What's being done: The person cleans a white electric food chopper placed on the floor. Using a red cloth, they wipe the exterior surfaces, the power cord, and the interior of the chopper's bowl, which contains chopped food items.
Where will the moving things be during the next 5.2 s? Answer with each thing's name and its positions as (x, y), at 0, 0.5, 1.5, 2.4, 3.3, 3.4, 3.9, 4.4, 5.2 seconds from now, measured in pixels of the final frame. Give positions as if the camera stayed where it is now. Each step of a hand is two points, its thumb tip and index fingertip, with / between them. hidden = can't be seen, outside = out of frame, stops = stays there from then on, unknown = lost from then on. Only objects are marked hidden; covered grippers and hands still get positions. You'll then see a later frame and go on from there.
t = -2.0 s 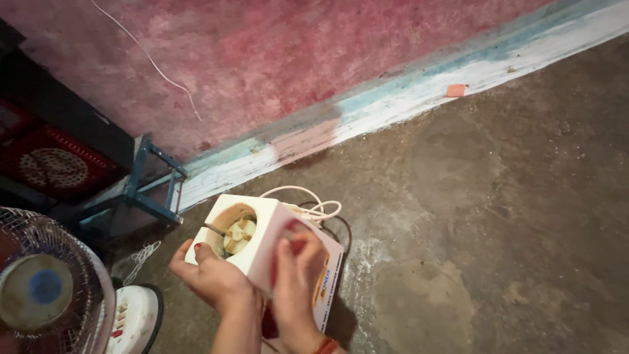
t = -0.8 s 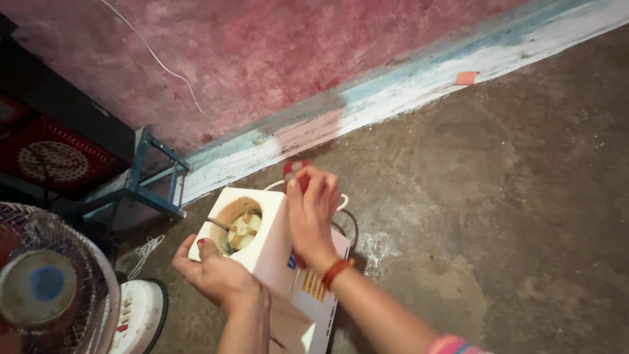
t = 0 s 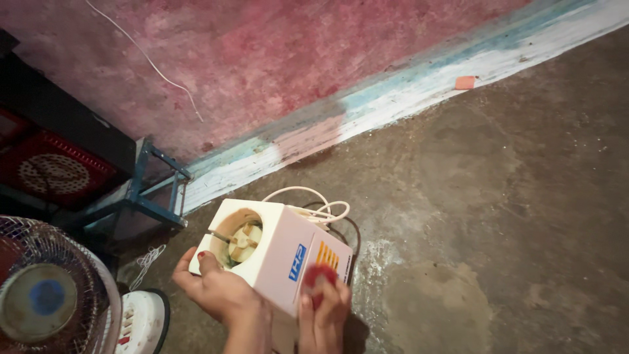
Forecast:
white electric food chopper: (277, 285) (280, 284) (279, 285) (299, 266) (296, 266) (296, 277) (291, 273) (304, 271) (309, 275)
red cloth: (318, 280) (351, 230) (319, 292) (344, 264) (282, 300) (286, 313) (296, 309) outside outside
left hand: (204, 254)/(193, 249) (207, 250)/(198, 245) (218, 340)/(220, 346) (294, 341)/outside (279, 353)/outside outside outside outside/(274, 353) outside
right hand: (309, 292)/(320, 280) (344, 239)/(354, 234) (301, 325)/(321, 291) (339, 295)/(341, 269) outside/(273, 332) outside/(282, 348) (326, 325)/(303, 314) outside outside

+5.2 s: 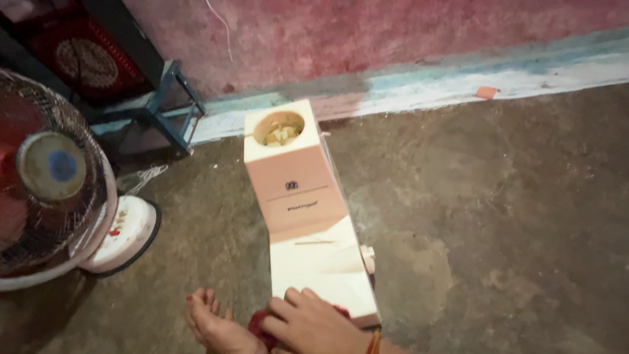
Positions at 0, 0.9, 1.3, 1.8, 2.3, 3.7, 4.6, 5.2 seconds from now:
red cloth: (265, 325) (302, 285) (318, 288) (321, 300) (353, 246) (345, 299) (331, 289) (364, 248)
left hand: (194, 298)/(204, 292) (198, 293)/(208, 280) (240, 269)/(248, 258) (286, 251)/(297, 240) (295, 247)/(276, 230) (301, 251)/(294, 241) (297, 255)/(294, 246) (298, 257)/(295, 250)
right hand: (274, 348)/(268, 327) (259, 343)/(263, 328) outside/(282, 346) (317, 326)/(302, 307) (309, 277)/(298, 250) (355, 320)/(356, 296) (338, 307)/(346, 281) (357, 229)/(355, 218)

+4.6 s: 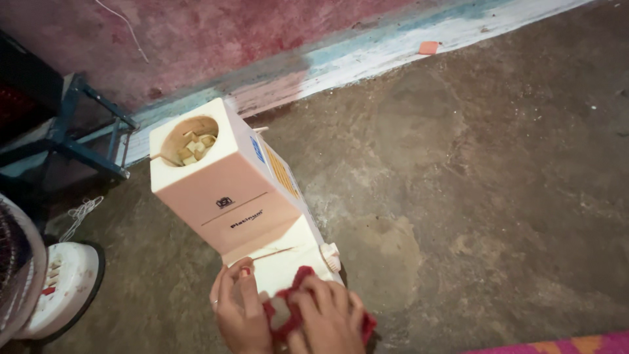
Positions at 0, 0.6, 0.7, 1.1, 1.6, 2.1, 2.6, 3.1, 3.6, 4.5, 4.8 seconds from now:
red cloth: (292, 303) (326, 245) (334, 252) (317, 275) (349, 279) (349, 283) (351, 274) (342, 284) (352, 266) (355, 253) (343, 266)
right hand: (304, 319)/(305, 291) (314, 227)/(311, 216) (329, 228)/(323, 219) (337, 259)/(326, 254) (356, 252)/(349, 261) (331, 259)/(338, 253) (340, 242)/(348, 241) (331, 261)/(342, 261) (349, 240)/(356, 241) (337, 233)/(354, 222) (322, 246)/(322, 235)

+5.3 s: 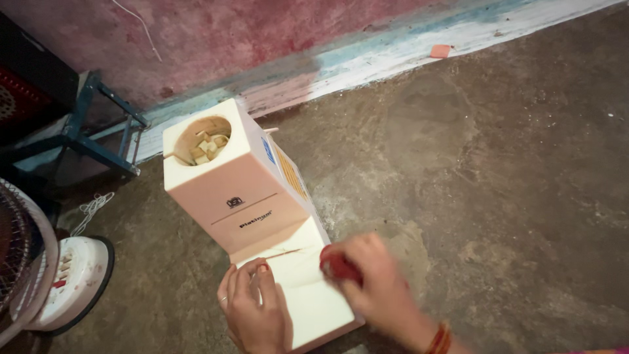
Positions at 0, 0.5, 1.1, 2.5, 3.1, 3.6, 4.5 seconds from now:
red cloth: (339, 265) (297, 288) (322, 324) (395, 309) (211, 353) (319, 290) (309, 206)
left hand: (265, 271)/(262, 268) (250, 273)/(256, 262) (189, 304)/(210, 283) (209, 306)/(230, 293) (127, 334)/(154, 314) (269, 265)/(257, 258) (284, 267)/(264, 260)
right hand: (338, 281)/(331, 260) (304, 307)/(293, 280) outside/(269, 353) outside (228, 349)/(224, 337) (318, 239)/(314, 219) (300, 178)/(309, 175)

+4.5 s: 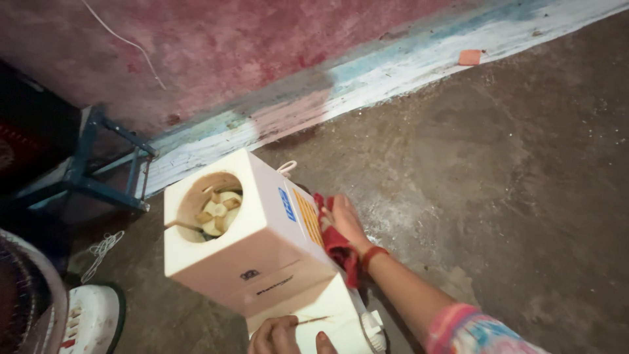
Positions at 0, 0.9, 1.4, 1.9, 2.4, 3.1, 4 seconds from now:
white electric food chopper: (270, 278) (287, 307) (281, 289) (263, 302) (243, 331) (216, 343) (215, 325)
red cloth: (337, 241) (344, 307) outside (368, 299) (389, 209) (241, 317) (281, 326)
left hand: (316, 331)/(292, 323) (272, 247)/(230, 207) (276, 237)/(221, 228) (235, 211)/(184, 239) (181, 248)/(140, 282) (136, 250)/(128, 234) (105, 269)/(90, 254)

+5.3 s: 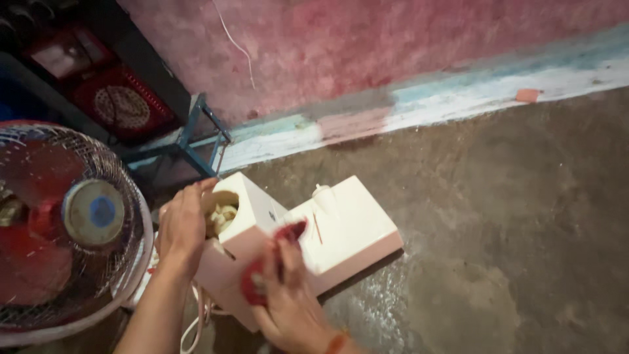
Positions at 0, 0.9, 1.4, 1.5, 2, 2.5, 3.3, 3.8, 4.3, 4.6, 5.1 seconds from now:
white electric food chopper: (280, 246) (286, 258) (283, 252) (284, 252) (282, 255) (283, 261) (283, 257) (272, 261) (277, 254) stops
red cloth: (265, 268) (315, 292) (311, 252) (295, 278) (327, 283) (387, 272) (328, 264) (358, 232) (366, 252) (360, 242) (385, 279)
left hand: (190, 186)/(214, 181) (203, 193)/(215, 186) (214, 188)/(216, 183) (215, 187)/(217, 182) (216, 192)/(216, 184) (218, 196)/(213, 187) (223, 190)/(216, 183) (343, 249)/(333, 228) (354, 242)/(335, 230) (358, 248)/(335, 237) (358, 271)/(345, 267)
right hand: (252, 303)/(271, 247) (345, 314)/(317, 315) (296, 289)/(292, 252) (286, 274)/(310, 224) (326, 304)/(315, 259) (355, 283)/(340, 249) (299, 231)/(290, 209) (341, 276)/(331, 234) (337, 214)/(331, 186) (346, 203)/(354, 175) (397, 269)/(413, 236)

